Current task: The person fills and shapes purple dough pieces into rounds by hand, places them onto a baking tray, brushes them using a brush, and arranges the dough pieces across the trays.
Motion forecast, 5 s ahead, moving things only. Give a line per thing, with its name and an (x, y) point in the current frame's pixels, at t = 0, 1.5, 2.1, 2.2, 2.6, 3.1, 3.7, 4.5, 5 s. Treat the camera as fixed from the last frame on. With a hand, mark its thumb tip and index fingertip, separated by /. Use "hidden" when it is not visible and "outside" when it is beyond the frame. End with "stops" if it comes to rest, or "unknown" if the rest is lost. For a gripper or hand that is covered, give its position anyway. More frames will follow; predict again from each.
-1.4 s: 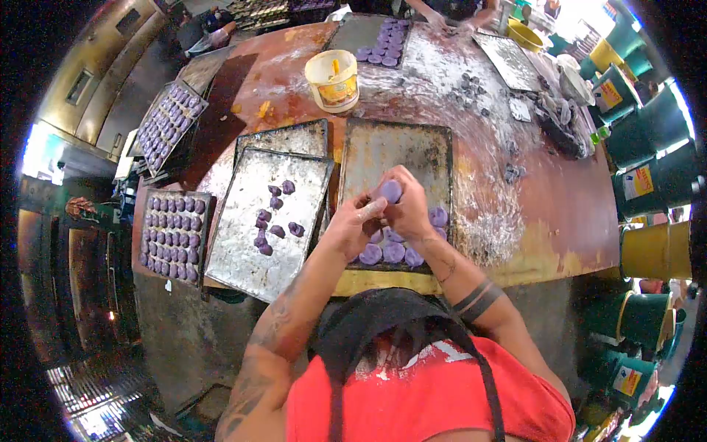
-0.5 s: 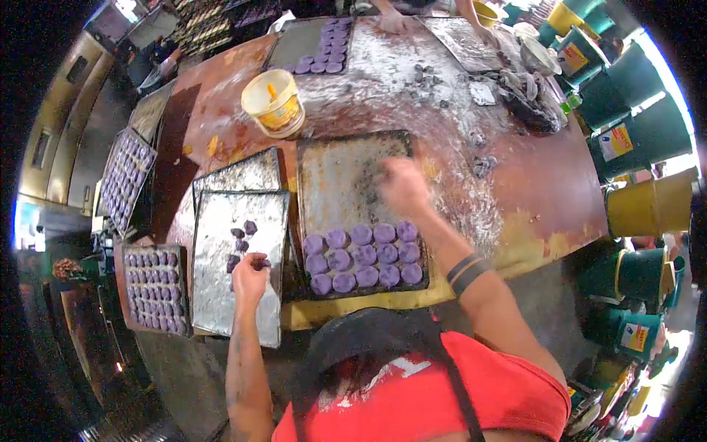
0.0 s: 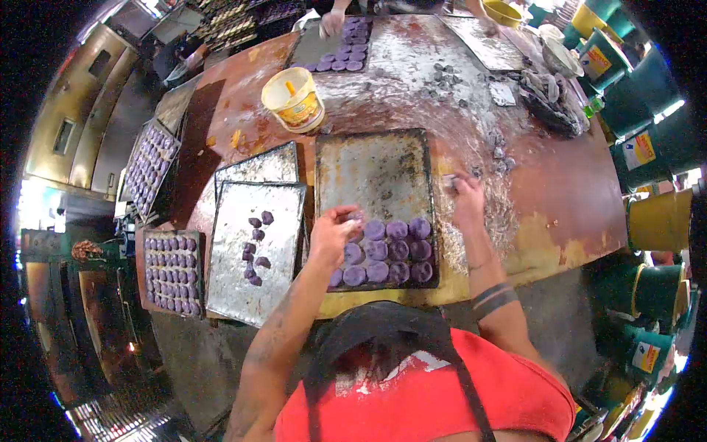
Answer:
purple dough piece: (353, 218) (396, 221) (417, 206) stops
purple dough piece: (267, 218) (267, 218) (267, 218) (267, 218) (267, 218) (303, 205) (358, 226) (381, 223) (394, 200)
left hand: (356, 221)/(353, 209) (394, 217)/(399, 205) (401, 221)/(385, 194) (381, 222)/(367, 196) (320, 250)/(319, 243) (302, 209)/(302, 204) (355, 228)/(353, 214) (381, 222)/(384, 210) (386, 220)/(373, 198)
right hand: (456, 180)/(455, 172) (390, 232)/(383, 212) (416, 202)/(416, 195) (422, 207)/(421, 190) (454, 177)/(455, 167) (423, 208)/(421, 200) (363, 234)/(360, 215) (377, 233)/(370, 214) (393, 198)/(396, 188)

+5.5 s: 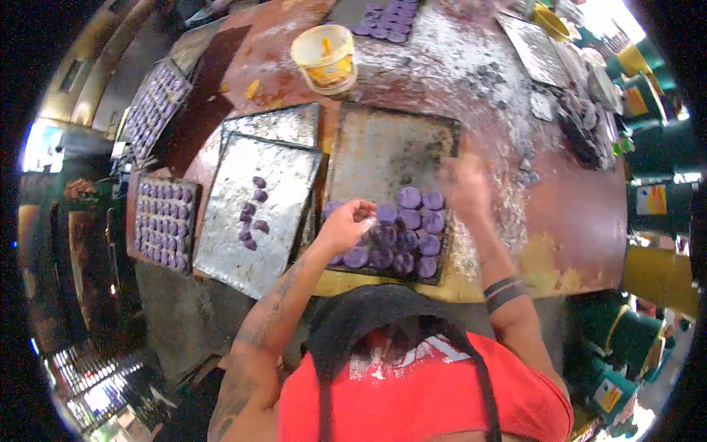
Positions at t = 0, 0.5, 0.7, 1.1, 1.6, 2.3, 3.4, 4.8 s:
purple dough piece: (260, 182) (261, 173) (346, 180) (377, 205) (389, 197) (387, 181) (385, 192) (385, 192)
purple dough piece: (260, 196) (260, 196) (260, 196) (260, 196) (260, 196) (260, 196) (250, 192) (365, 186)
left hand: (371, 220)/(370, 209) (268, 176)/(261, 171) (349, 181)/(347, 172) (375, 207)/(376, 193) (389, 208)/(381, 187) (383, 194)/(386, 185) (260, 190)/(257, 189) (363, 190)/(361, 174)
right hand: (450, 178)/(448, 170) (530, 199)/(526, 200) (425, 193)/(426, 184) (381, 216)/(381, 198) (397, 197)/(399, 183) (381, 203)/(384, 187) (515, 185)/(522, 177) (379, 208)/(372, 191)

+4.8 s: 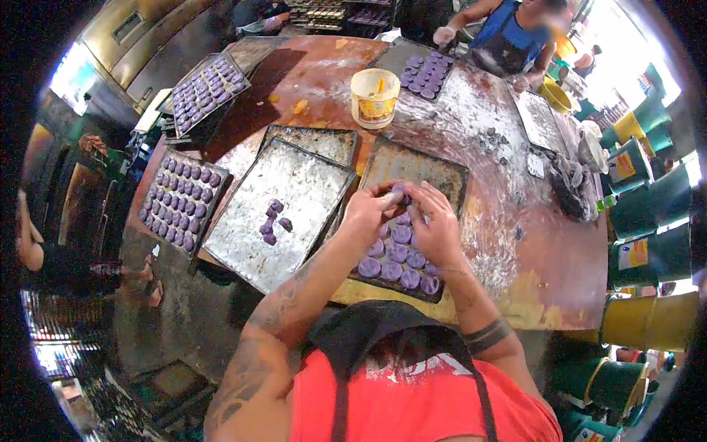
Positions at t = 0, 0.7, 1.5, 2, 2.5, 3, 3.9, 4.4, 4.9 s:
purple dough piece: (400, 196) (394, 205) (382, 210) stops
purple dough piece: (285, 224) (285, 224) (282, 219) (390, 211) (400, 213) (396, 210) (366, 204) stops
left hand: (402, 194)/(399, 185) (396, 219)/(388, 198) (286, 226)/(288, 219) (390, 212)/(391, 200) (401, 210)/(400, 199) (395, 211)/(398, 201) (361, 236)/(343, 216) (346, 232)/(344, 222) (342, 232)/(339, 220)
right hand: (413, 209)/(411, 194) (394, 206)/(395, 201) (507, 220)/(518, 213) (411, 220)/(411, 206) (407, 220)/(407, 208) (405, 224)/(404, 203) (369, 204)/(372, 192) (383, 173)/(385, 160) (421, 119)/(421, 112)

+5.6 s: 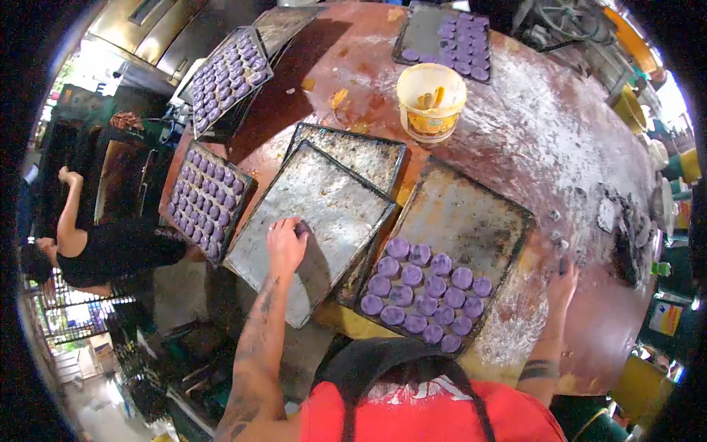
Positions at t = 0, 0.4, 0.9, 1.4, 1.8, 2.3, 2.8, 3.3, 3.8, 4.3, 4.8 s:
purple dough piece: (300, 229) (392, 261) (426, 301) (445, 306) (449, 322) (489, 272) stops
purple dough piece: (295, 238) (295, 238) (295, 238) (295, 238) (295, 238) (295, 238) (295, 238) (371, 251) (434, 316) (447, 321) (452, 326)
left hand: (302, 233)/(295, 221) (399, 263)/(399, 251) (417, 304)/(424, 289) (436, 304)/(442, 296) (455, 321)/(462, 309) (459, 305)/(458, 267) (386, 290)/(387, 279) (373, 253)/(371, 244) (429, 315)/(433, 299) (439, 311)/(442, 300) (445, 329)/(448, 321)
right hand: (559, 267)/(569, 255) (500, 294)/(510, 281) (426, 312)/(430, 297) (453, 319)/(457, 305) (439, 325)/(449, 310) (492, 275)/(495, 262) (539, 272)/(544, 265) (477, 287)/(479, 280) (435, 324)/(446, 306) (444, 332)/(452, 320) (439, 323)/(448, 314)

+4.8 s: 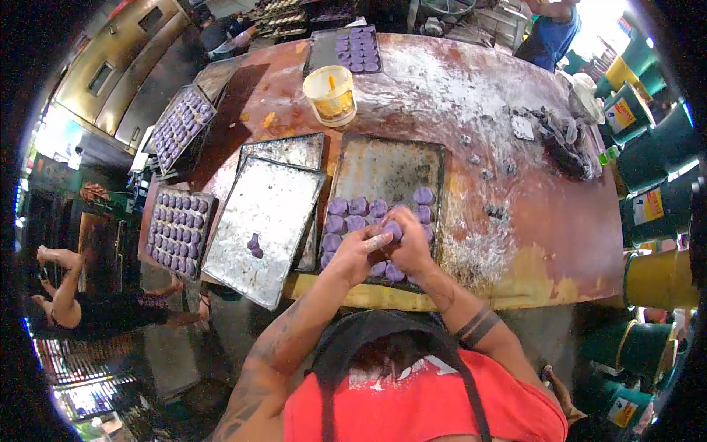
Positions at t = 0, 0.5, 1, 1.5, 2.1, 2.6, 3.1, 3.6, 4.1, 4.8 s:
purple dough piece: (392, 231) (401, 192) stops
purple dough piece: (254, 243) (254, 243) (254, 243) (274, 217) (366, 213) (370, 206) (399, 223) (381, 190) stops
left hand: (387, 236)/(390, 234) (373, 242)/(356, 220) (300, 256)/(295, 250) (276, 221)/(275, 213) (364, 218)/(364, 203) (367, 206)/(366, 193) (389, 225)/(395, 223) (373, 222)/(355, 203) (357, 240)/(356, 232) (351, 267)/(346, 257)
right hand: (384, 239)/(386, 224) (408, 194)/(407, 183) (487, 204)/(487, 192) (436, 225)/(434, 224) (375, 224)/(374, 206) (375, 211)/(372, 200) (379, 238)/(386, 218) (386, 189)/(388, 184) (488, 196)/(497, 188) (455, 158)/(468, 132)

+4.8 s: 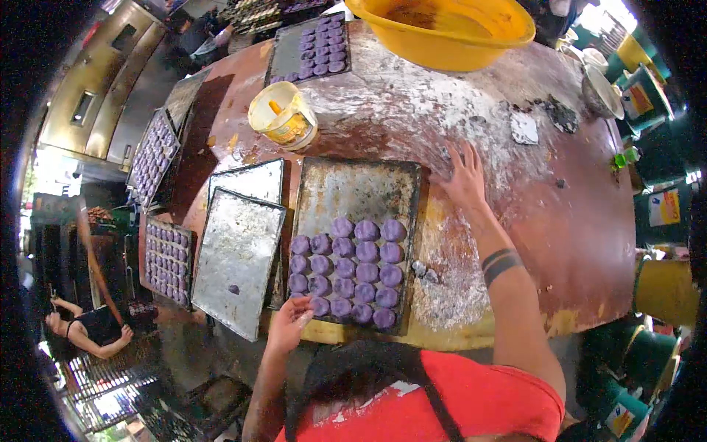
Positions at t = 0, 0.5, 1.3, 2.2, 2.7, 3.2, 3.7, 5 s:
left hand: (312, 313)/(309, 301) (302, 330)/(296, 319) (309, 316)/(303, 305) (402, 303)/(402, 288) (320, 320)/(314, 310) (312, 313)/(303, 303) (304, 314)/(297, 302) (311, 326)/(300, 314)
right hand: (434, 177)/(450, 144) (456, 151)/(459, 136) (464, 68)/(479, 53) (462, 209)/(465, 197) (553, 172)/(563, 169) (515, 101)/(526, 97) (536, 101)/(540, 96) (399, 73)/(395, 70)

